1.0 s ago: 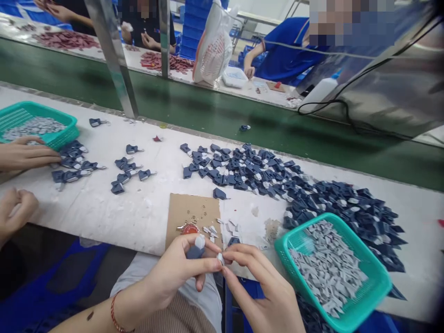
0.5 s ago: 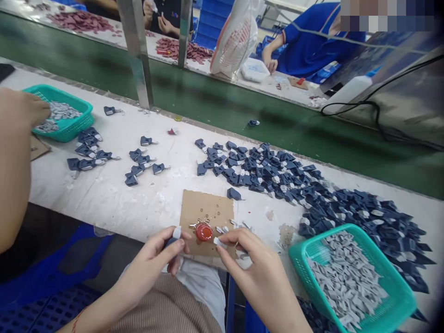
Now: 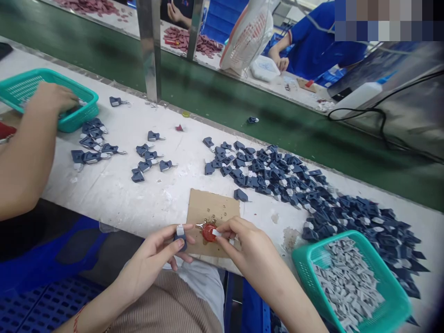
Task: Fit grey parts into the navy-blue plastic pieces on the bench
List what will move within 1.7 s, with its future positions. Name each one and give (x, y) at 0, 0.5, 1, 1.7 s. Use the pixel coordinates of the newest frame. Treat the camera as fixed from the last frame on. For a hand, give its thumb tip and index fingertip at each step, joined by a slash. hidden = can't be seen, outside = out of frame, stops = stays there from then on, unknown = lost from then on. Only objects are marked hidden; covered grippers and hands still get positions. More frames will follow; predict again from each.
navy-blue plastic piece with grey tip: (180, 239) (181, 234) (185, 228) (205, 249)
small grey plastic part: (216, 233) (216, 231) (228, 234) (215, 249)
left hand: (188, 235)/(193, 225) (185, 226)/(187, 228) (188, 212)/(204, 208) (205, 239)/(232, 227)
right hand: (218, 234)/(215, 236) (220, 233)/(216, 234) (227, 232)/(225, 232) (215, 250)/(210, 251)

